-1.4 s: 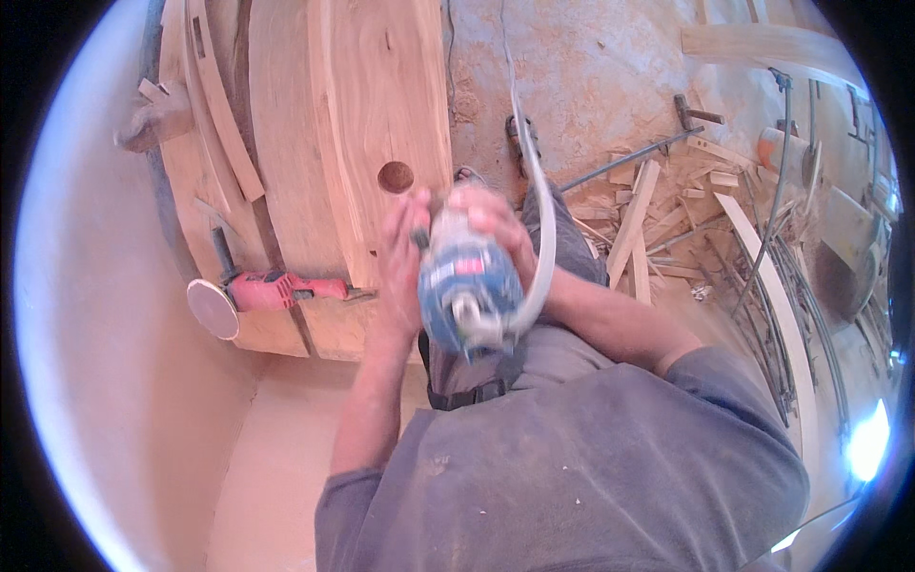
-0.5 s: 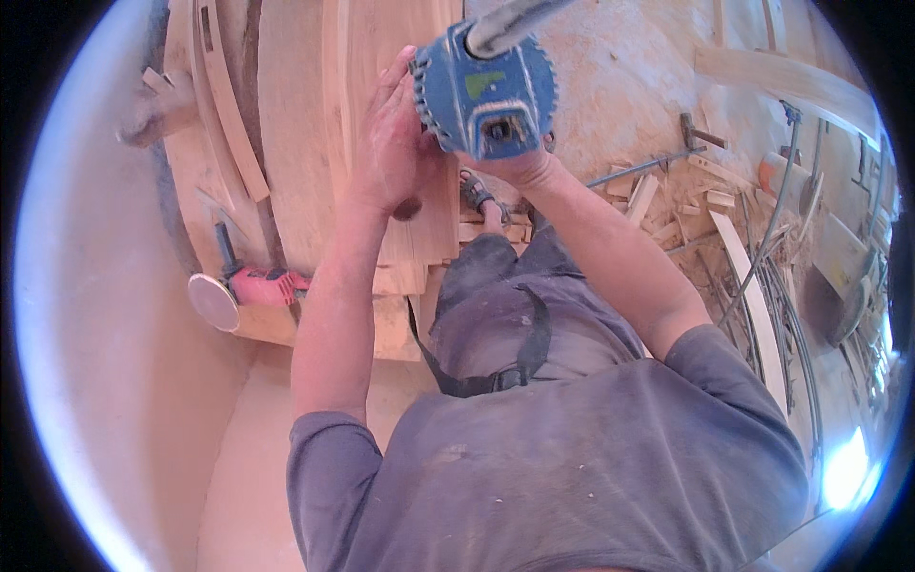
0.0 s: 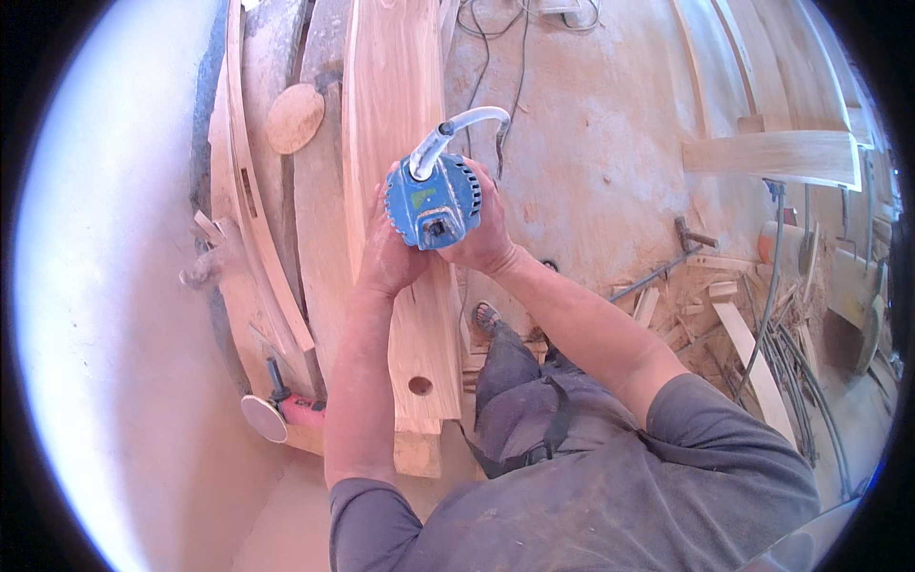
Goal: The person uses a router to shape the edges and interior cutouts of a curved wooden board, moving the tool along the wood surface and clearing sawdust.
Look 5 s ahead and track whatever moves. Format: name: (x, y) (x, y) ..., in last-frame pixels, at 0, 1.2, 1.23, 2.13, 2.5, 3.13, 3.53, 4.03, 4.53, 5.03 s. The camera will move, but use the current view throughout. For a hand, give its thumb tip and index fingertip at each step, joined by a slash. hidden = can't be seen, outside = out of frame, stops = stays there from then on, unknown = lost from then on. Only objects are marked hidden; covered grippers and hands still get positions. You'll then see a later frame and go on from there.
blue trim router: (433, 204) outside outside outside outside outside outside outside hidden hidden
left hand: (432, 230)/(434, 189) (380, 12)/(351, 8) (380, 12)/(352, 11) (370, 34)/(348, 38) (383, 35)/(352, 41) outside outside outside outside outside
right hand: (425, 214)/(455, 156) outside outside outside outside outside outside outside unknown

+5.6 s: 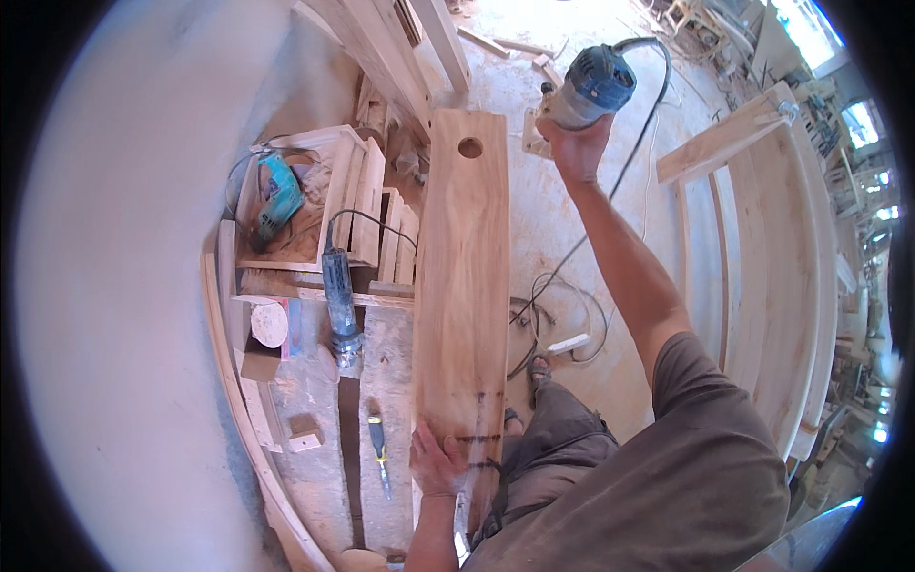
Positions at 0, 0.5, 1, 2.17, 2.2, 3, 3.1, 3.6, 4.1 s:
blue trim router: (589, 89) (442, 58) (436, 62) (456, 32) (461, 32) (429, 97) (427, 113) (418, 221) (565, 68)
left hand: (450, 439)/(415, 421) (443, 449)/(417, 435) (444, 449)/(420, 433) (442, 450)/(419, 436) (442, 449)/(419, 436) (442, 448)/(418, 432) (442, 447)/(418, 430) (440, 443)/(410, 428) (430, 442)/(405, 429)
right hand: (543, 115)/(584, 92) (413, 98)/(442, 64) (413, 107)/(434, 66) (433, 72)/(457, 42) (434, 71)/(458, 41) (413, 150)/(425, 102) (413, 170)/(419, 124) (414, 279)/(400, 236) (510, 114)/(547, 71)

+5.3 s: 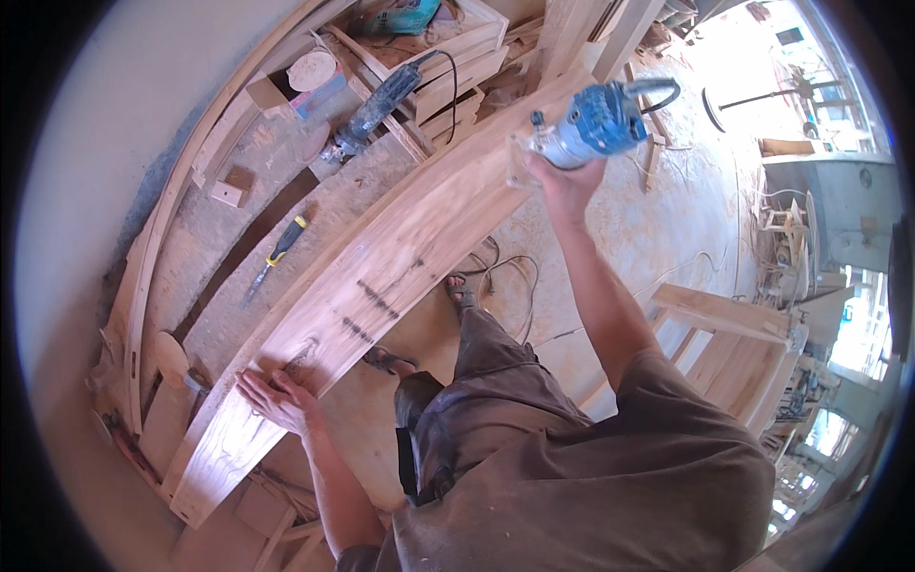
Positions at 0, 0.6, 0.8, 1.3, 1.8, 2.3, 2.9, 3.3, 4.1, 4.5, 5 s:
blue trim router: (589, 126) (537, 77) (530, 81) (459, 137) (324, 265) (294, 294) (307, 262) (343, 230) (210, 382) (180, 433) (187, 416)
long wooden board with round recesses and dark knot: (375, 279) (375, 279) (378, 290) (378, 298) (327, 345) (310, 365) (322, 354) (323, 353) (255, 401) (224, 442) (224, 442)
left hand: (273, 370)/(243, 371) (266, 387)/(238, 385) (266, 420)/(258, 448) (267, 412)/(265, 446) (287, 407)/(273, 442) (236, 446)/(253, 476) (229, 453)/(234, 451) (232, 450)/(234, 447) (234, 445)/(246, 455) (245, 439)/(263, 445) (205, 482)/(211, 474)
right hand: (529, 150)/(571, 124) (491, 114)/(509, 85) (485, 124)/(499, 92) (416, 189)/(421, 162) (328, 302)/(303, 277) (305, 316)/(277, 316) (310, 314)/(295, 304) (334, 285)/(322, 262) (230, 410)/(219, 402) (198, 449)/(188, 441) (207, 437)/(197, 437)

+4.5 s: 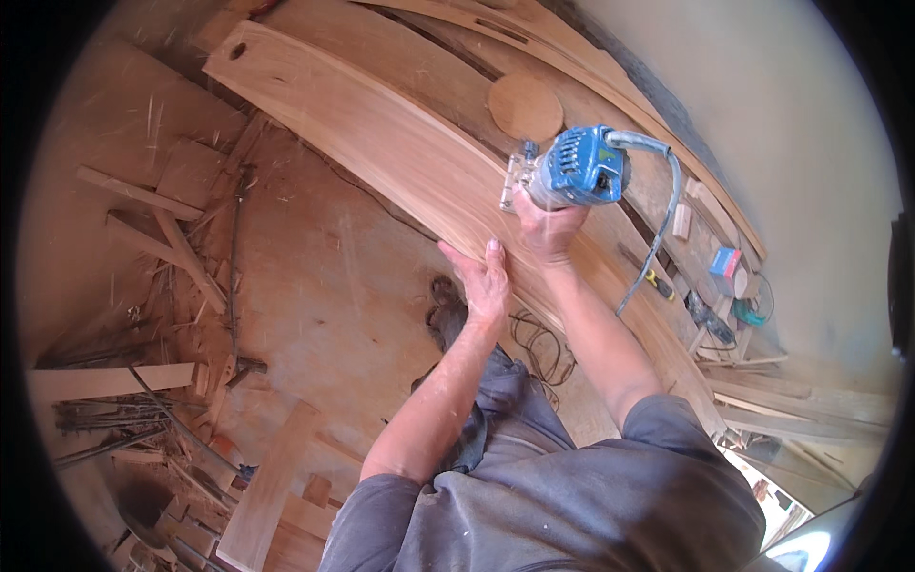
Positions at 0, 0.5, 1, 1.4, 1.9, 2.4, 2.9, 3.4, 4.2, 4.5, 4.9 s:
blue trim router: (572, 170) (546, 161) (439, 96) (381, 41) outside (307, 3) (368, 262) (343, 357) (384, 393) (356, 403) (351, 423)
long wooden board with round recesses and dark knot: (465, 193) (465, 193) (368, 132) (341, 118) (335, 86) (321, 65) (484, 196) (517, 213) (593, 284) stops
left hand: (489, 239)/(439, 242) (328, 118)/(327, 124) (335, 141)/(331, 148) (279, 100)/(284, 108) (273, 95)/(277, 101) (239, 117)/(233, 72) (256, 87)/(273, 70) (268, 80)/(291, 47) (320, 148)/(359, 140) (344, 143)/(385, 139) (376, 169)/(434, 133)
right hand: (522, 181)/(541, 170) (486, 171)/(496, 158) (399, 112)/(397, 102) (336, 68)/(343, 52) (258, 25)/outside (262, 24)/(305, 4) (326, 216)/(367, 261) (318, 308)/(334, 348) (365, 346)/(382, 374) (344, 361)/(354, 385) (348, 386)/(352, 404)

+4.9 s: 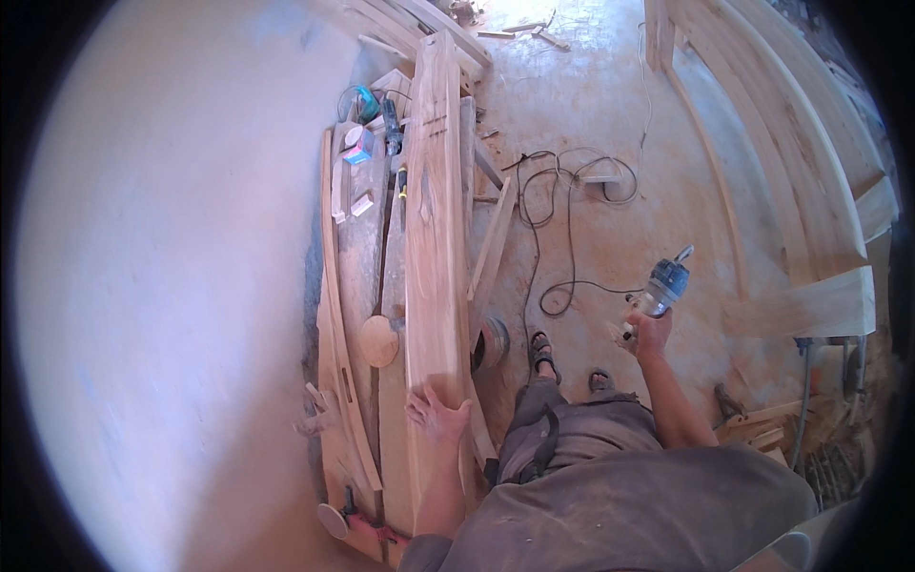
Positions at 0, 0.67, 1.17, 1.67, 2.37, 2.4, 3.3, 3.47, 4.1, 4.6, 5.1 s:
blue trim router: (662, 289) (630, 259) (615, 234) (610, 152) (563, 100) (564, 102) (587, 118) (588, 122) (601, 128) (595, 136) (586, 121)
long wooden board with round recesses and dark knot: (436, 250) (436, 250) (436, 250) (447, 228) (445, 226) (443, 229) (412, 200) (403, 199) (406, 160) (440, 151) (440, 187)
left hand: (470, 404)/(425, 386) (464, 326)/(420, 301) (455, 331)/(416, 302) (443, 347)/(426, 360) (427, 306)/(441, 303) (426, 308)/(443, 307) (370, 320)/(393, 323) (370, 322)/(391, 322) (406, 247)/(376, 244) (420, 259)/(404, 256) (398, 319)/(390, 326)
right hand: (631, 315)/(649, 300) (602, 284)/(619, 270) (588, 260)/(607, 244) (590, 173)/(601, 162) (562, 126)/(565, 118) (564, 130)/(566, 121) (576, 141)/(584, 135) (576, 143)/(585, 137) (585, 150)/(597, 142) (576, 155)/(590, 149) (570, 147)/(582, 138)

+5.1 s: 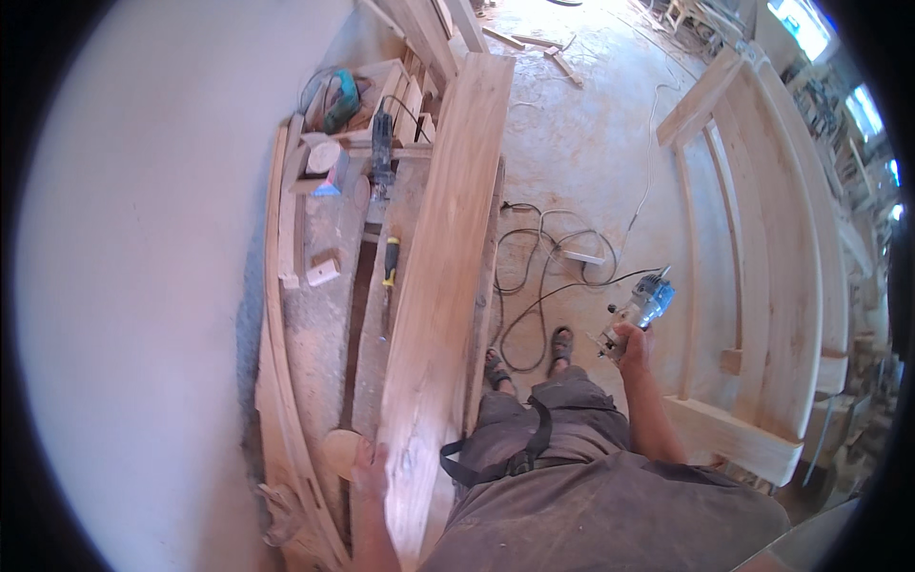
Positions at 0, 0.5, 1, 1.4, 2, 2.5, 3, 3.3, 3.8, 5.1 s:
blue trim router: (645, 303) (636, 305) (661, 419) (593, 497) (547, 538) outside outside outside outside outside
long wooden board with round recesses and dark knot: (443, 286) (431, 361) (392, 459) (401, 501) (407, 504) (404, 557) outside stops
left hand: (383, 448)/(365, 438) (375, 491)/(367, 490) (362, 530)/(358, 527) (383, 543)/(370, 537) (377, 568)/(364, 561) outside/(370, 561) outside outside outside outside
right hand: (619, 329)/(629, 311) (617, 337)/(623, 314) (640, 437)/(646, 420) (571, 509)/(577, 494) (523, 556)/(536, 538) outside outside outside outside outside

